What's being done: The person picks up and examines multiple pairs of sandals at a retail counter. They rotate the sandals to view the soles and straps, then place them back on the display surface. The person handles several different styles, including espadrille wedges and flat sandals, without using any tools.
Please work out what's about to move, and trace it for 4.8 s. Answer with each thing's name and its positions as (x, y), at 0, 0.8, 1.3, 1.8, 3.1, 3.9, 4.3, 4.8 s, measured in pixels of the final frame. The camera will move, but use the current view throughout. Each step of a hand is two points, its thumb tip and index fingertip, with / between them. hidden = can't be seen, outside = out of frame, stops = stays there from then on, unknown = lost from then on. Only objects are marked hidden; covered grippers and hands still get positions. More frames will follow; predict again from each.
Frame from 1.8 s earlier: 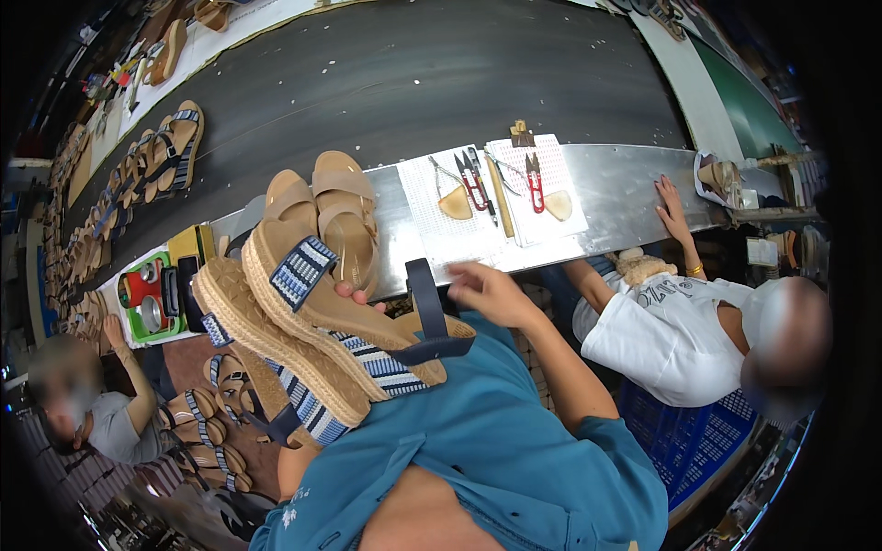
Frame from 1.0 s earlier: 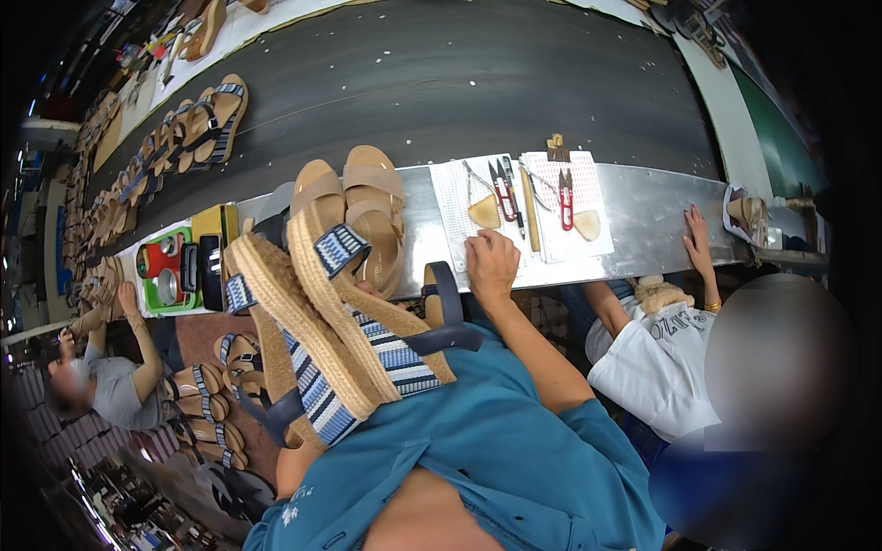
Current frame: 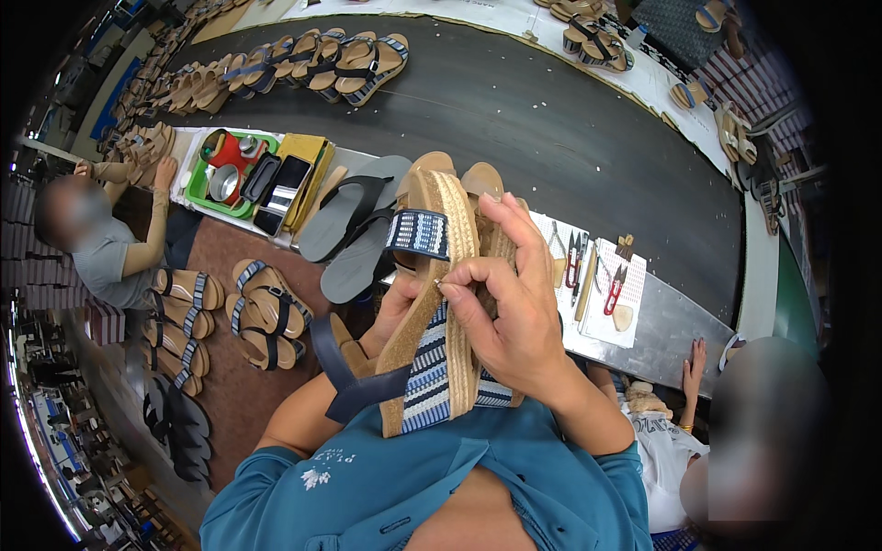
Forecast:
blue striped espadrille wedge sandal: (420, 314) (365, 304) (382, 302) (398, 296) (455, 274) (490, 240) (469, 258) (452, 263)
blue striped espadrille wedge sandal: (496, 310) (457, 299) (474, 297) (488, 288) (554, 291) (582, 292) (555, 287) (563, 298)
left hand: (424, 279)/(465, 252) (359, 274)/(404, 257) (356, 272)/(398, 256) (378, 279)/(421, 265) (454, 264)/(484, 269) (467, 251)/(445, 194) (454, 220)/(456, 201) (435, 289)/(438, 219)
right hand: (450, 289)/(461, 277) (562, 297)/(566, 291) (519, 286)/(526, 279) (525, 291)/(526, 283) (542, 301)/(522, 297) (571, 299)/(613, 275) (572, 282)/(566, 261) (581, 314)/(595, 264)

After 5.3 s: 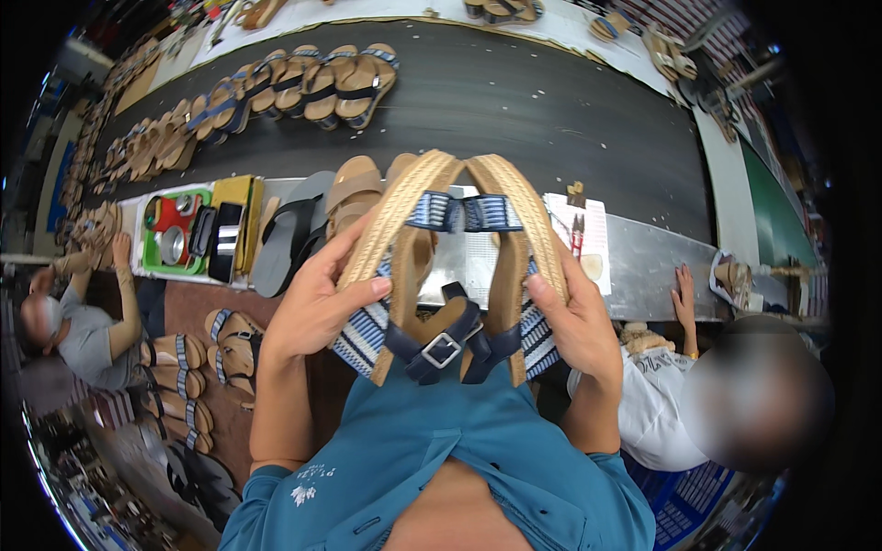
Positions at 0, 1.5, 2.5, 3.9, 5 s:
blue striped espadrille wedge sandal: (397, 269) (377, 239) (434, 264) (397, 232) (377, 218)
blue striped espadrille wedge sandal: (513, 269) (501, 260) (501, 227) stops
left hand: (389, 281)/(383, 213) (397, 260)/(349, 193) (415, 258)/(400, 207) (378, 238)/(344, 195) (355, 231)/(316, 193)
right hand: (533, 276)/(541, 229) (545, 249)/(516, 244) (462, 282)/(459, 278) (480, 270)/(470, 253) (484, 257)/(494, 242)

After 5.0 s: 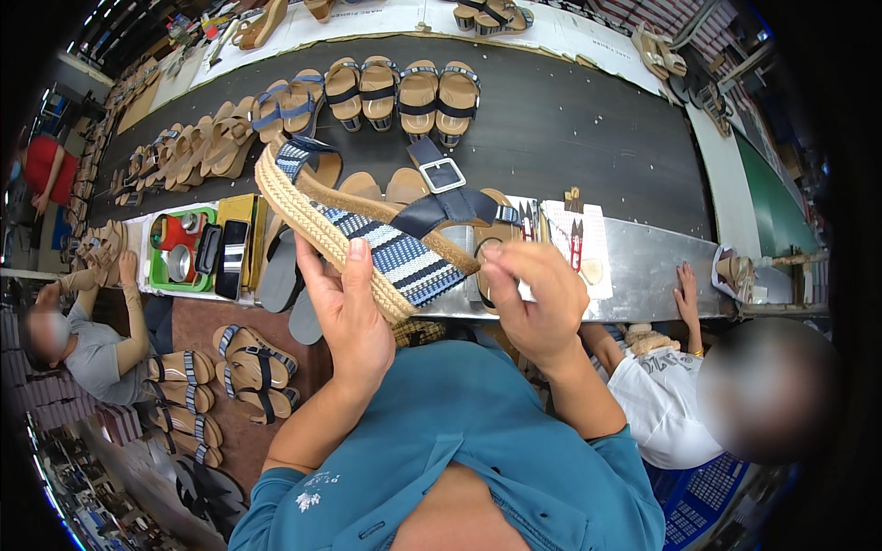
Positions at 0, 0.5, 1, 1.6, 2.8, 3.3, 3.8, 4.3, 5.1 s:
blue striped espadrille wedge sandal: (375, 231) (369, 230) (473, 251) (459, 301) (547, 269) (481, 278) (480, 290) (522, 270) (474, 194)
left hand: (355, 245)/(317, 210) (338, 240)/(314, 207) (467, 308)/(445, 257) (423, 309)/(421, 260) (451, 314)/(448, 286) (452, 282)/(446, 220) (452, 292)/(449, 229) (487, 324)/(481, 241) (449, 255)/(399, 197)
right hand: (478, 263)/(486, 248) (466, 301)/(471, 264) (485, 240)/(496, 211) (496, 214)/(486, 197) (623, 227)/(593, 218) (548, 226)/(589, 230) (522, 253)/(530, 234) (561, 245)/(557, 224) (580, 299)/(627, 262)

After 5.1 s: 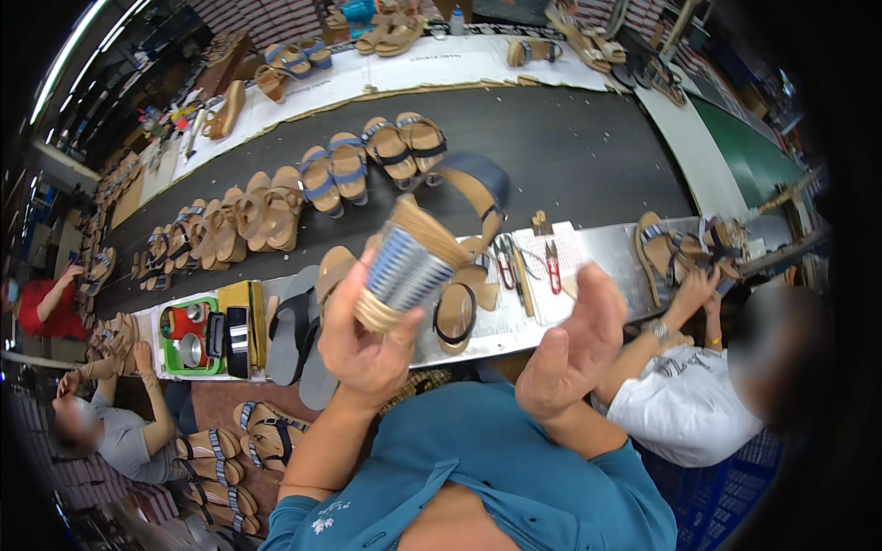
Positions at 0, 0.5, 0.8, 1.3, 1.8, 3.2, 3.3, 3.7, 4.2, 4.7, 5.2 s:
blue striped espadrille wedge sandal: (420, 251) (478, 269) (467, 275) (475, 272) (439, 270) (412, 236) (410, 233) (408, 243) (466, 274) (505, 255) (507, 260)
left hand: (410, 308)/(358, 268) (416, 327)/(409, 286) (412, 317)/(427, 301) (409, 319)/(420, 300) (389, 304)/(401, 305) (400, 300)/(403, 270) (400, 302)/(404, 271) (386, 304)/(396, 274) (372, 304)/(378, 283) (413, 358)/(411, 329) (483, 392)/(483, 356)
right hand: (534, 320)/(574, 273) (512, 266)/(521, 231) (504, 268)/(519, 229) (501, 263)/(523, 216) (514, 294)/(520, 282) (436, 322)/(442, 316) (427, 326)/(429, 320) (438, 350)/(439, 335) (500, 282)/(486, 255) (472, 331)/(503, 274) (545, 285)/(495, 262)

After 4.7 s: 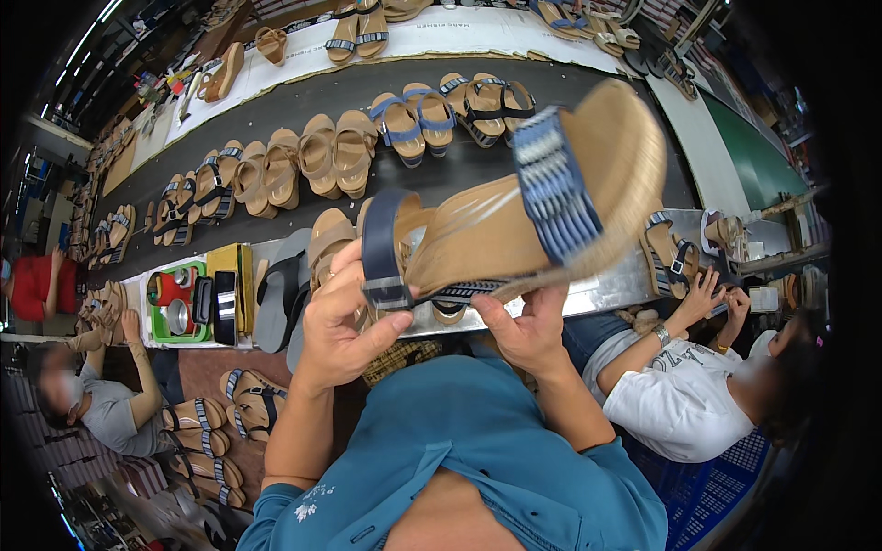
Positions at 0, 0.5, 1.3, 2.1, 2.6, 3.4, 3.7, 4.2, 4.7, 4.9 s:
blue striped espadrille wedge sandal: (513, 220) (515, 226) (538, 254) (479, 246) (445, 44) (427, 32) stops
blue striped espadrille wedge sandal: (441, 291) (441, 291) (441, 291) (433, 247) (413, 37) (401, 31) stops
blue striped espadrille wedge sandal: (482, 107) (482, 107) (482, 107) (482, 107) (482, 107) (513, 102) (543, 55) (383, 223) (365, 296) (353, 296)
blue striped espadrille wedge sandal: (517, 109) (517, 109) (517, 109) (517, 109) (517, 109) (542, 98) (579, 62) (466, 271) (468, 302) (454, 300)
left hand: (410, 325)/(409, 293) (484, 366)/(487, 325) (434, 274)/(424, 250) (450, 231)/(435, 244) (426, 29)/(409, 38) (430, 72)/(429, 68) (429, 111)/(432, 104) (385, 255)/(383, 226) (324, 333)/(331, 279) (326, 330)/(331, 279)
right hand: (474, 299)/(509, 240) (553, 255)/(499, 229) (560, 259)/(515, 254) (524, 251)/(507, 263) (546, 106)/(554, 106) (545, 106)/(549, 117) (580, 54)/(588, 75) (495, 273)/(469, 254) (480, 293)/(439, 288) (464, 295)/(438, 277)

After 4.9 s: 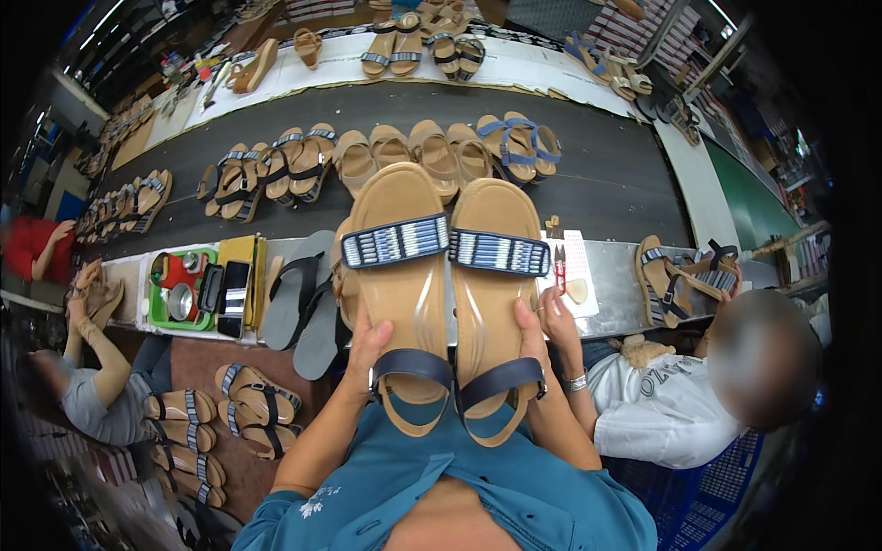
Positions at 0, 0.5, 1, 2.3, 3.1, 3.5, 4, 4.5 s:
blue striped espadrille wedge sandal: (400, 296) (386, 269) (412, 271) (455, 298) (357, 307) (358, 308) (290, 306) (308, 315)
blue striped espadrille wedge sandal: (496, 306) (501, 271) (519, 257) (485, 335) (484, 303) (480, 280) (466, 290) (466, 290)
tan wide-strap sandal: hidden hidden hidden hidden hidden hidden (420, 260) (401, 275)
left hand: (385, 323)/(382, 277) (387, 316)/(325, 259) (408, 312)/(358, 256) (429, 351)/(408, 288) (358, 343)/(312, 287) (355, 339)/(313, 288) (280, 330)/(271, 305) (295, 336)/(277, 304)
right hand: (511, 300)/(482, 285) (511, 291)/(552, 236) (523, 287)/(563, 234) (484, 288)/(526, 213) (485, 323)/(512, 295) (441, 326)/(451, 293) (398, 317)/(399, 284) (429, 290)/(432, 274)

